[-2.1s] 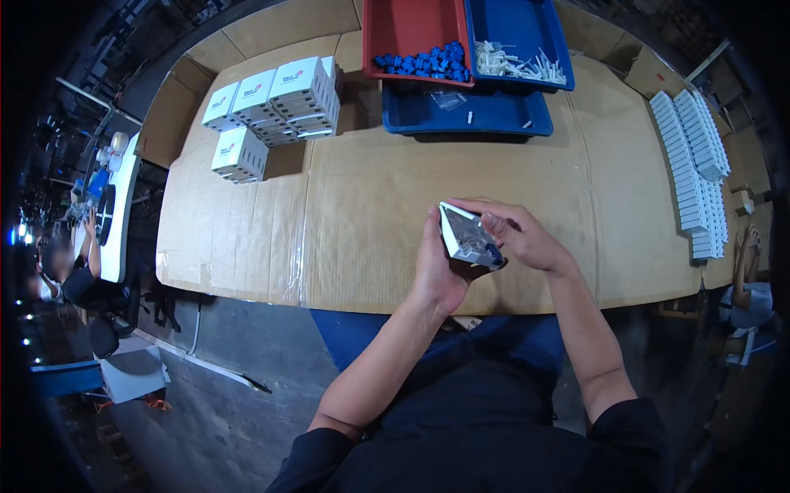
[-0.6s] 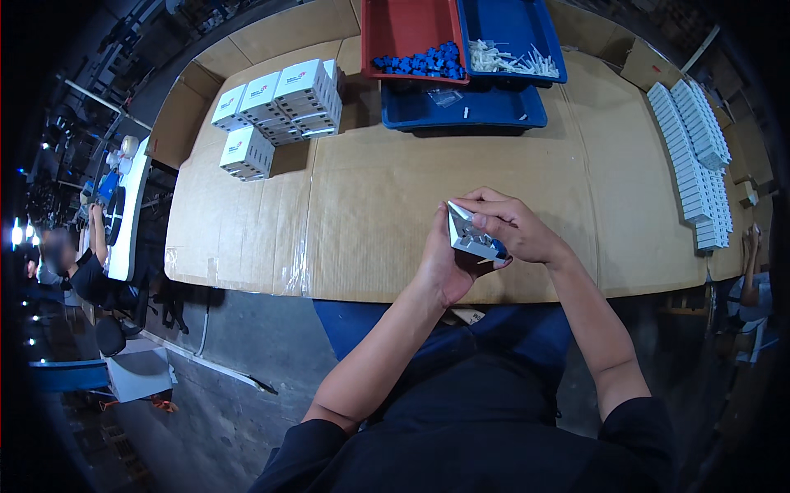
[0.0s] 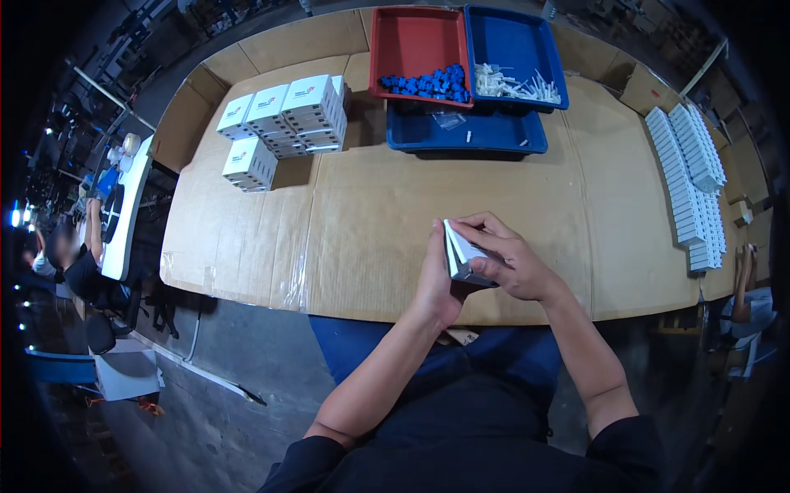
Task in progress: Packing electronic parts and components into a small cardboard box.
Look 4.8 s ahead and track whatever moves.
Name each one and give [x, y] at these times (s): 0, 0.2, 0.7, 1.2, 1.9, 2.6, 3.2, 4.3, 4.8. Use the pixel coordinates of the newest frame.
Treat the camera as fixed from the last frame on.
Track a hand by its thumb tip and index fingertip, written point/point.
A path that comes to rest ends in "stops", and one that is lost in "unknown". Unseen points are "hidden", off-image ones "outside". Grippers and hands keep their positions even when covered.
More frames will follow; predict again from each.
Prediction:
white plastic box with logo: [467, 255] [467, 252] [469, 246] [472, 268] [479, 251] [480, 266] [477, 267] [475, 262] [471, 257]
left hand: [433, 222]/[478, 225] [430, 215]/[473, 220] [471, 235]/[473, 218] [476, 285]/[481, 247] [457, 264]/[430, 212] [473, 285]/[472, 253] [468, 285]/[469, 255] [466, 278]/[466, 252] [461, 261]/[455, 236]
right hand: [471, 266]/[453, 228] [475, 277]/[457, 222] [476, 251]/[488, 197] [499, 261]/[488, 257] [496, 261]/[500, 234] [490, 284]/[491, 250] [484, 286]/[489, 254] [484, 280]/[486, 250] [485, 264]/[485, 240]

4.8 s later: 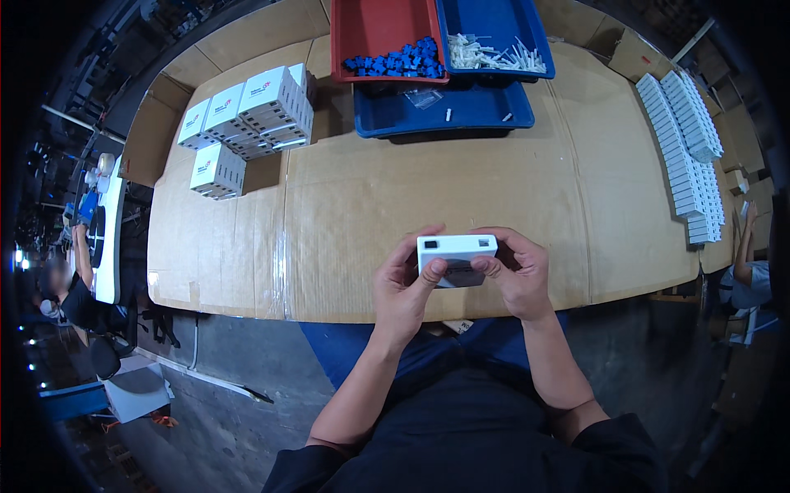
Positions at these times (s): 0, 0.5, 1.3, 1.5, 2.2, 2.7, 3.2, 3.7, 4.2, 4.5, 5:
white plastic box with logo: [457, 256] [471, 252] [444, 251] [464, 255] [688, 197] [720, 193] [719, 177] hidden hidden hidden hidden
left hand: [446, 262]/[438, 233] [439, 270]/[440, 250] [445, 276]/[419, 247] [462, 289]/[439, 255] [494, 284]/[496, 257] [542, 299]/[549, 280] [541, 310]/[551, 287] [541, 308]/[550, 288] [560, 300]/[561, 278] [552, 295]/[558, 276] [392, 274]/[390, 263]
right hand: [473, 264]/[472, 235] [491, 263]/[493, 235] [457, 302]/[483, 221] [446, 304]/[487, 214] [674, 194]/[701, 198] [716, 184]/[726, 202] [715, 169]/[722, 179] [712, 166]/[709, 162] [717, 173]/[714, 166] [644, 195]/[639, 182] [470, 122]/[467, 113]

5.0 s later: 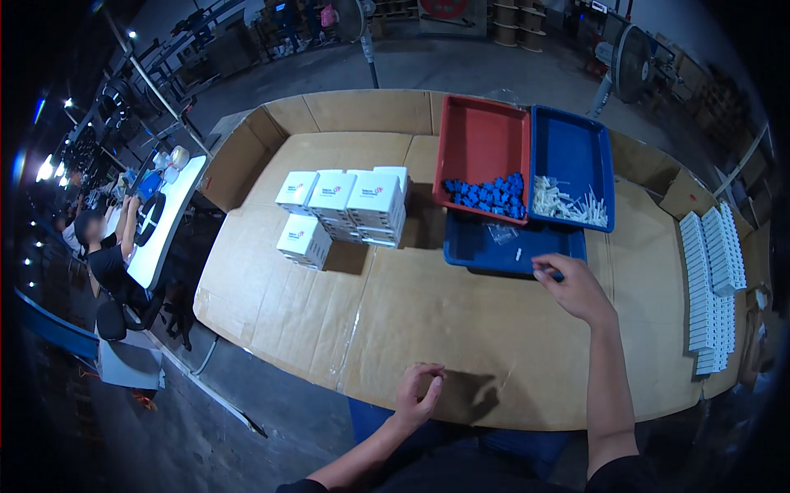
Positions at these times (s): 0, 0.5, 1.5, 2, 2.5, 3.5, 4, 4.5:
white plastic box with logo: [391, 174] [391, 174] [439, 161] [495, 339] [486, 361] [496, 370] [486, 371] [479, 363]
left hand: [441, 379]/[442, 370] [448, 390]/[441, 377] [446, 387]/[442, 375] [458, 319]/[502, 333] [471, 347]/[497, 346] [487, 362]/[506, 359] [475, 362]/[495, 358] [480, 372]/[466, 331]
right hand: [540, 274]/[539, 263] [409, 162]/[411, 156] [440, 169]/[455, 139] [502, 343]/[509, 304] [485, 389]/[496, 340] [496, 398]/[504, 355] [496, 401]/[494, 355] [483, 393]/[487, 364]

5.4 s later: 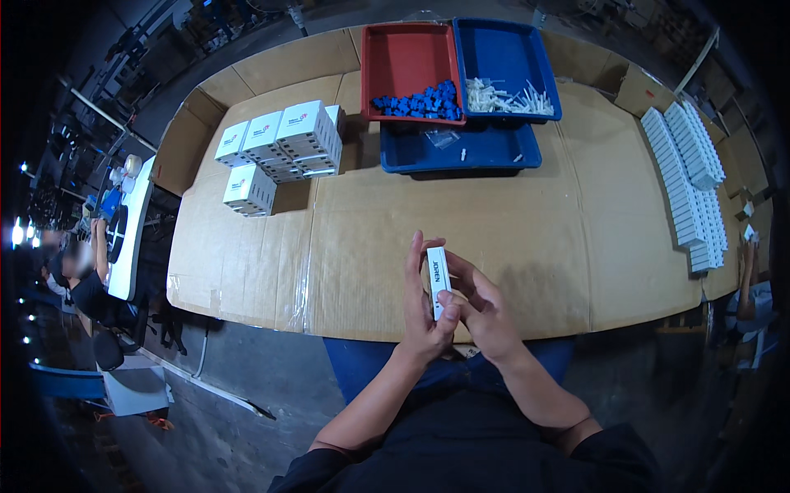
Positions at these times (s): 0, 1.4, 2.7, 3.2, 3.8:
flat white square cover plate: hidden [458, 273] [450, 269] [454, 268] [439, 270]
left hand: [464, 309]/[419, 235] [480, 313]/[432, 236] [434, 271]/[419, 237] [441, 270]/[455, 260] [425, 276]/[426, 247]
right hand: [439, 295]/[442, 256] [483, 280]/[455, 257] [466, 292]/[460, 247] [466, 293]/[463, 261] [457, 299]/[443, 266]

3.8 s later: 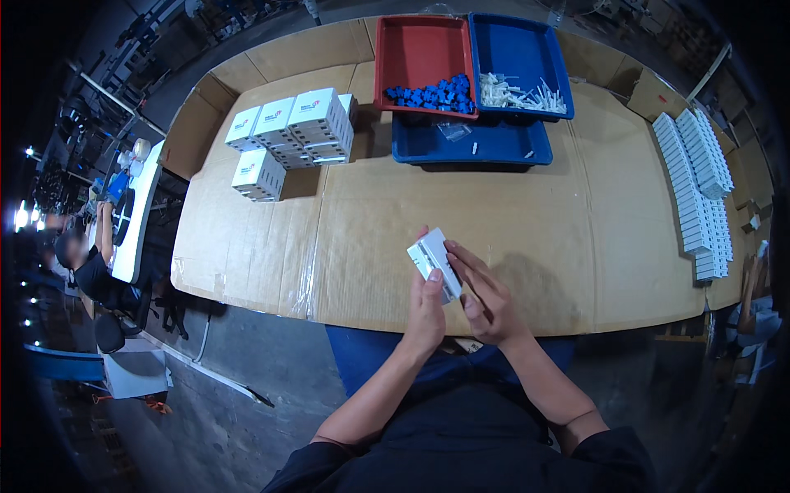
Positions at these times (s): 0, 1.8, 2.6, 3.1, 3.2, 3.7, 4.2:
white plastic box with logo: [433, 264] [447, 265] [455, 284] [442, 280] [449, 273] [465, 285] [473, 269]
flat white square cover plate: [447, 263] [458, 272] [455, 278] [453, 282] [460, 272] [471, 269] [482, 265]
left hand: [433, 267]/[435, 239] [449, 288]/[430, 235] [461, 308]/[447, 251] [440, 304]/[432, 246] [459, 307]/[433, 239] [440, 269]/[476, 265] [490, 300]/[464, 247]
right hand: [464, 292]/[452, 258] [478, 294]/[460, 259] [465, 294]/[457, 266] [460, 291]/[451, 261] [466, 291]/[458, 258] [457, 324]/[464, 259] [509, 291]/[476, 242]

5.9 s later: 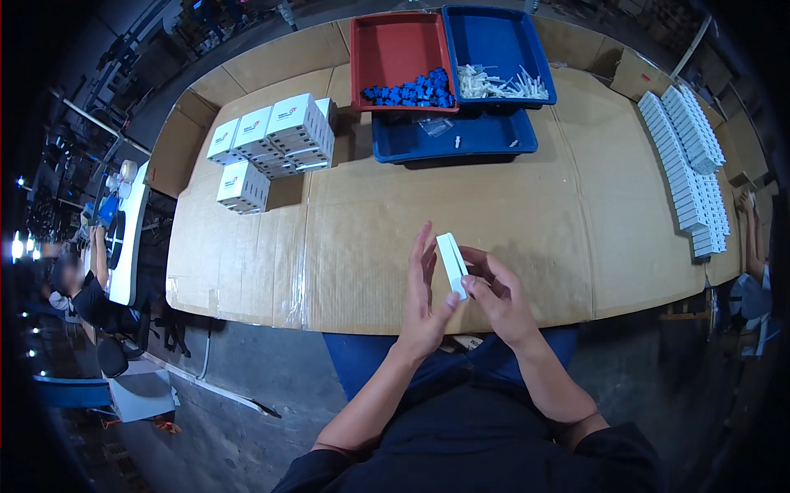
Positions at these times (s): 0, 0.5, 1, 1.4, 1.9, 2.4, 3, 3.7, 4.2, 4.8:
white plastic box with logo: [451, 265] [430, 268] [433, 272] [427, 284] [424, 263] [422, 265] [424, 250] stops
flat white square cover plate: [460, 260] [455, 265] [450, 271] [446, 275] [486, 243] [492, 257] [481, 245] stops
small clear plastic bag: hidden hidden hidden hidden hidden hidden [429, 125] [429, 127] [437, 124] [447, 205]
left hand: [464, 290]/[425, 227] [406, 269]/[419, 231] [420, 285]/[428, 236] [404, 290]/[418, 241] [402, 253]/[408, 232] [440, 316]/[440, 283] [457, 295]/[443, 266] [449, 292]/[436, 271] [446, 293]/[437, 274] [464, 247]/[456, 233]
right hand: [464, 281]/[460, 254] [437, 301]/[445, 264] [451, 305]/[451, 267] [464, 303]/[454, 269] [494, 256]/[491, 238] [490, 307]/[496, 279] [441, 165]/[444, 156] [437, 143]/[445, 133] [453, 123]/[450, 114] [471, 210]/[468, 206]

